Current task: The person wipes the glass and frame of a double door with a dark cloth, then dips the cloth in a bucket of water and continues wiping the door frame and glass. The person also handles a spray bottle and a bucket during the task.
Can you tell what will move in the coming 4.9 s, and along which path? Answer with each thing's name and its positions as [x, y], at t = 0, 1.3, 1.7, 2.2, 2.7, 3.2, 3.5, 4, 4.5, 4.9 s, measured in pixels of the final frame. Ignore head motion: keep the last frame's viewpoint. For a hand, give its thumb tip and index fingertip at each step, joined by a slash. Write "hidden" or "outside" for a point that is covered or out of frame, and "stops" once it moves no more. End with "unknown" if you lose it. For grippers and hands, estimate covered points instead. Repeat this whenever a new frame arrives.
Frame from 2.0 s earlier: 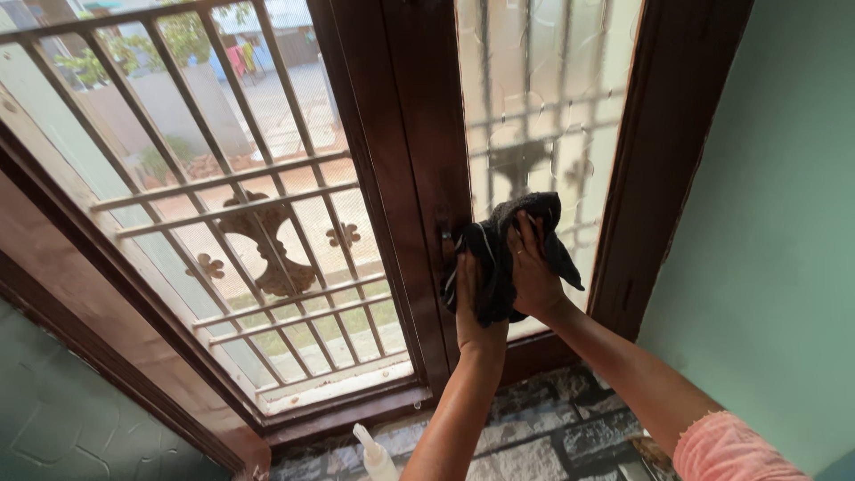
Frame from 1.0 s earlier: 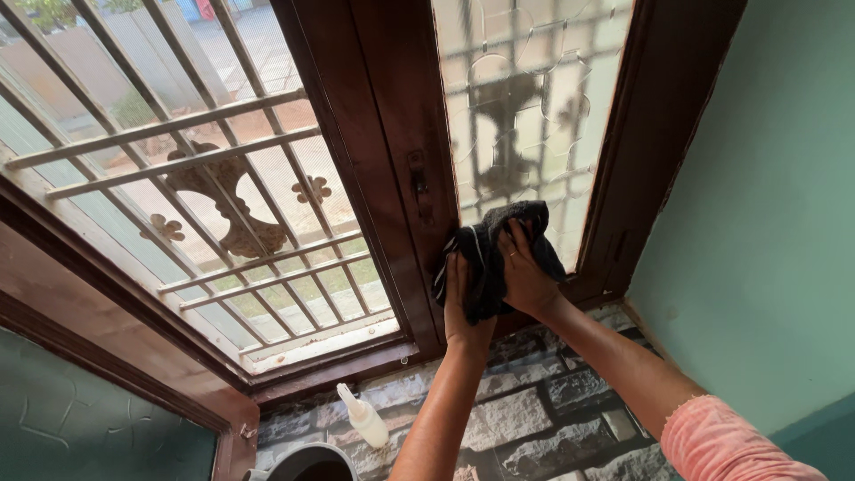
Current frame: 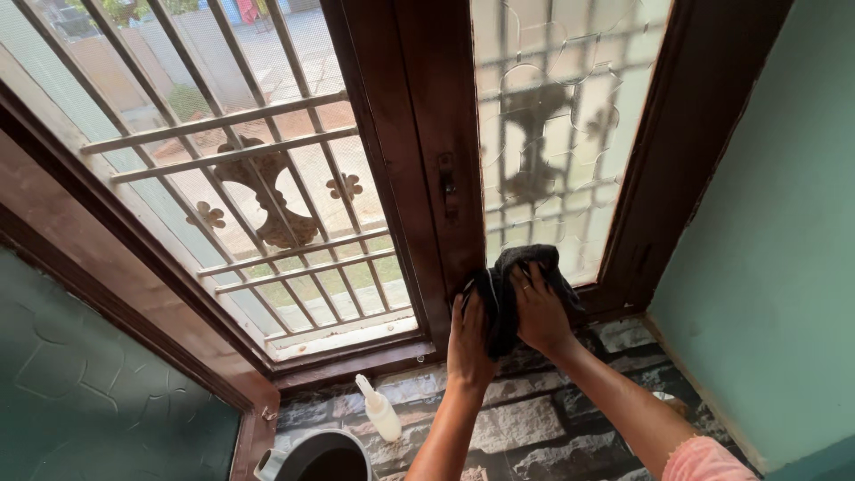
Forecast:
dark cloth with white stripes: [508, 294] [552, 161] [574, 191] [582, 234] [582, 262] [578, 283] [534, 252] [509, 299] [510, 339] [534, 327]
left hand: [502, 342]/[491, 295] [535, 198]/[512, 161] [553, 218]/[547, 174] [562, 262]/[569, 215] [559, 293]/[568, 252] [547, 304]/[564, 267] [511, 283]/[504, 246] [506, 334]/[493, 297] [518, 372]/[505, 329] [544, 372]/[541, 325]
right hand: [508, 306]/[512, 270] [529, 166]/[573, 108] [550, 191]/[575, 157] [556, 241]/[573, 213] [555, 275]/[580, 244] [547, 300]/[574, 271] [513, 280]/[526, 249] [509, 316]/[514, 294] [520, 357]/[515, 324] [550, 345]/[546, 312]

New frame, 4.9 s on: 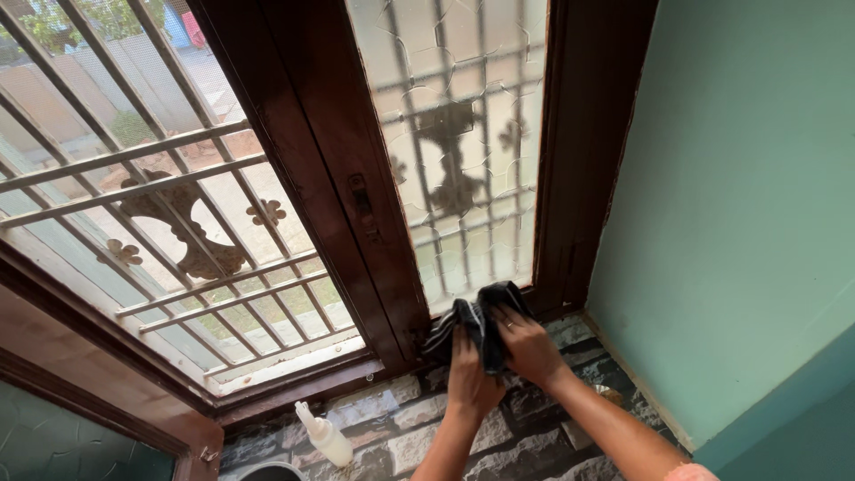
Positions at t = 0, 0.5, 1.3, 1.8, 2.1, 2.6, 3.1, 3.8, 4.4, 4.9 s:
dark cloth with white stripes: [481, 326] [525, 305] [459, 334] [506, 315] [520, 310] [497, 324] [464, 350] [466, 358] [460, 384] [464, 385]
left hand: [494, 370]/[487, 323] [526, 360]/[515, 311] [465, 371]/[455, 324] [501, 362]/[495, 312] [521, 365]/[520, 304] [489, 356]/[488, 317] [469, 394]/[454, 355] [466, 395]/[458, 367] [449, 391]/[440, 401] [465, 387]/[453, 378]
right hand: [498, 342]/[491, 310] [524, 349]/[536, 294] [479, 362]/[473, 316] [522, 353]/[523, 305] [527, 345]/[540, 302] [503, 360]/[507, 327] [469, 390]/[466, 346] [470, 381]/[464, 353] [473, 371]/[467, 361] [484, 361]/[489, 344]

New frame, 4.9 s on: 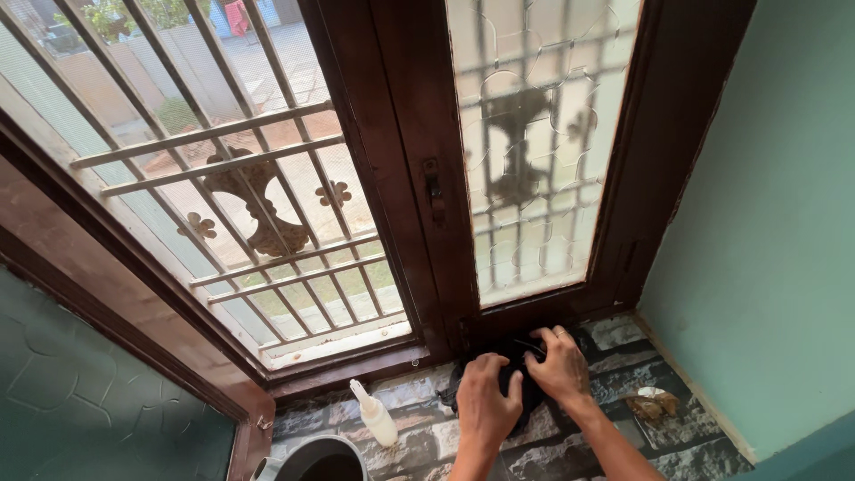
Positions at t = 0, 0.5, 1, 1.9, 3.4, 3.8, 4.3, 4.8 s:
dark cloth with white stripes: [510, 374] [508, 371] [485, 371] [506, 360] [518, 364] [527, 366] [530, 363] [532, 359]
left hand: [515, 375]/[501, 366] [500, 395]/[487, 359] [500, 399]/[477, 368] [503, 403]/[497, 365] [522, 388]/[511, 349] stops
right hand: [530, 353]/[536, 337] [550, 331]/[547, 321] [479, 339]/[480, 337] [522, 315]/[524, 309] [532, 344]/[539, 340] [547, 352]/[549, 345] [565, 322]/[579, 320] [567, 323]/[579, 318]

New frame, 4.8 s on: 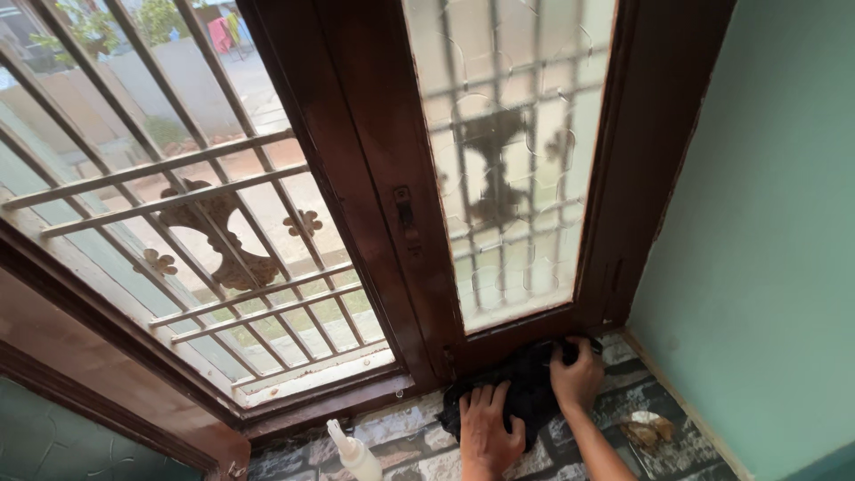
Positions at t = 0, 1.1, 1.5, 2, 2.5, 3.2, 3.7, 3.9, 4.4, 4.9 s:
left hand: [512, 418]/[504, 382] [515, 427]/[510, 405] [518, 425]/[512, 401] [517, 423]/[511, 399] [515, 420]/[510, 399] [533, 427]/[514, 397] [518, 426]/[509, 398] [523, 422]/[509, 398] [522, 418]/[509, 395] [513, 403]/[531, 361]
right hand: [557, 344]/[569, 338] [575, 364]/[573, 358] [530, 349]/[531, 343] [540, 345]/[545, 345] [539, 343]/[547, 341] [514, 347]/[545, 340] [521, 338]/[555, 330] [512, 347]/[550, 335] [497, 353]/[543, 331] [546, 348]/[562, 333]

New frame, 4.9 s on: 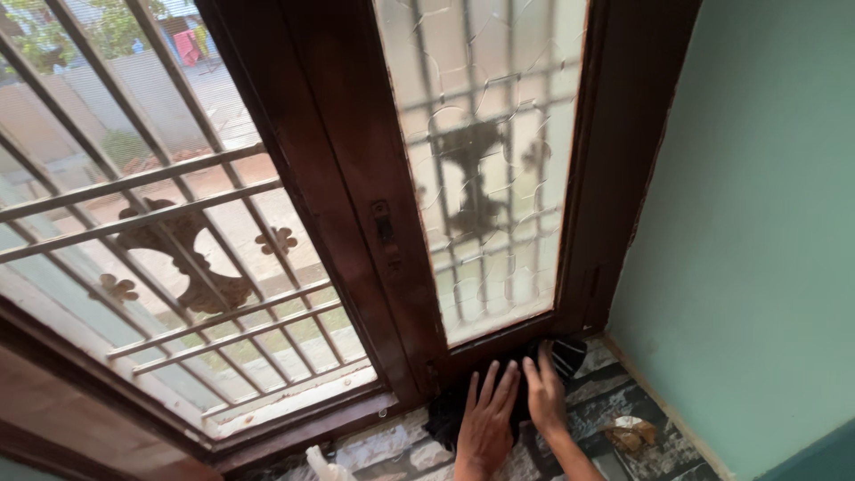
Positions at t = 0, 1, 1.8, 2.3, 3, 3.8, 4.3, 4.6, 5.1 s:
dark cloth with white stripes: [513, 390] [515, 380] [519, 386] [535, 379] [536, 369] [584, 324] [586, 326] [601, 317] [598, 303]
left hand: [499, 414]/[516, 370] [540, 387]/[531, 347] [563, 389]/[554, 347] [563, 379]/[564, 334] [563, 370]/[569, 327] [573, 324]/[584, 280] [582, 318]/[591, 276] [588, 297]/[601, 251] [582, 271]/[606, 226]
right hand: [530, 356]/[545, 339] [531, 333]/[568, 316] [551, 321]/[578, 325] [587, 308]/[586, 304] [612, 306]/[591, 302] [595, 279]/[614, 269] [579, 285]/[605, 263] [582, 265]/[620, 233] [585, 250]/[626, 221]

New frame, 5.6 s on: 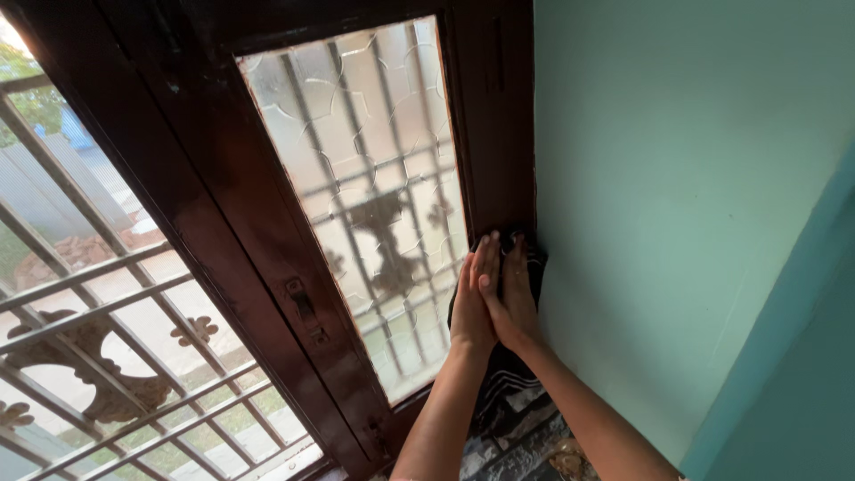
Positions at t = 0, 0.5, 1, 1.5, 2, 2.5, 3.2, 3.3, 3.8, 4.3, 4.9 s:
dark cloth with white stripes: [505, 337] [507, 278] [509, 250] [503, 229] [499, 178] [501, 144] [496, 82] [496, 78] [480, 67] [463, 79] [449, 64]
left hand: [488, 287]/[500, 242] [488, 214]/[500, 163] [480, 171]/[490, 113] [490, 162]/[480, 88] [484, 90]/[477, 0] [471, 30]/outside outside outside outside outside outside
right hand: [482, 278]/[514, 237] [480, 204]/[517, 158] [468, 159]/[505, 109] [468, 148]/[498, 91] [451, 55]/outside outside outside outside outside outside [433, 109]/[469, 84]

